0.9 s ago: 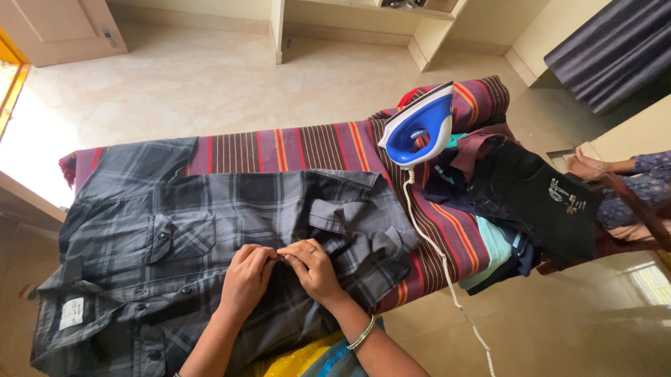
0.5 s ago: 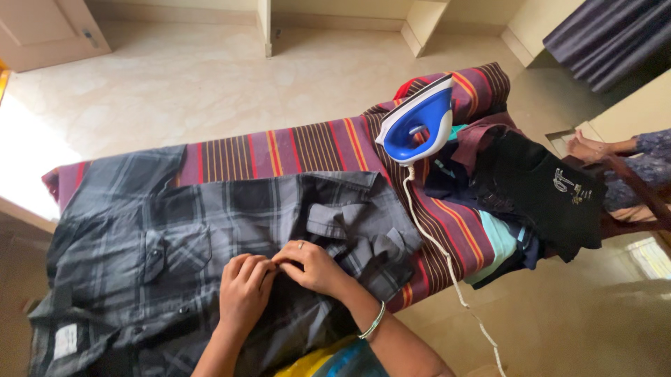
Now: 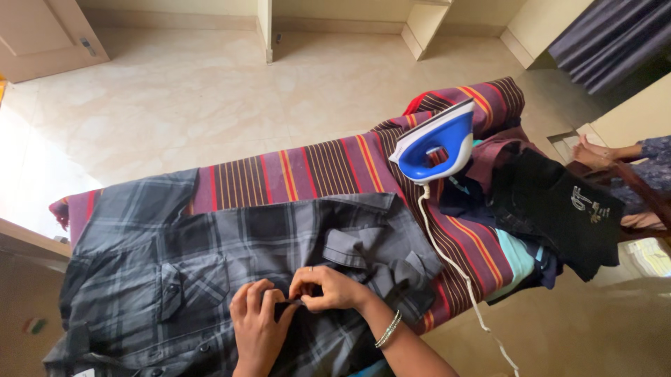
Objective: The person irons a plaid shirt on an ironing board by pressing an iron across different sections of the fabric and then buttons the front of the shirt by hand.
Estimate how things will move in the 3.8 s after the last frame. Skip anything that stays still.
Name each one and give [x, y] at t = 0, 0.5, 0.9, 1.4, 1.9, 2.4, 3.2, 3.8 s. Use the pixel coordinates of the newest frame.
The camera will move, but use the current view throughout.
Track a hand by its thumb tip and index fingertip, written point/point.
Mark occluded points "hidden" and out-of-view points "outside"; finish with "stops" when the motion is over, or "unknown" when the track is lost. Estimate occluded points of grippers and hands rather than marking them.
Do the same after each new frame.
grey plaid shirt: [239, 302] [243, 309] [229, 315] [231, 313] [234, 312] [233, 312] [238, 318] [241, 315]
left hand: [293, 304]/[280, 297] [294, 302]/[283, 289] [209, 344]/[206, 342] [252, 339]/[241, 331] [251, 331]/[242, 329] [251, 330]/[241, 329] [248, 329]/[242, 329] [249, 326]/[243, 335]
right hand: [305, 303]/[296, 298] [301, 294]/[298, 292] [288, 284]/[282, 285] [258, 304]/[253, 301] [261, 313]/[260, 309] [258, 317]/[256, 314] [255, 333]/[258, 324] [259, 336]/[265, 327]

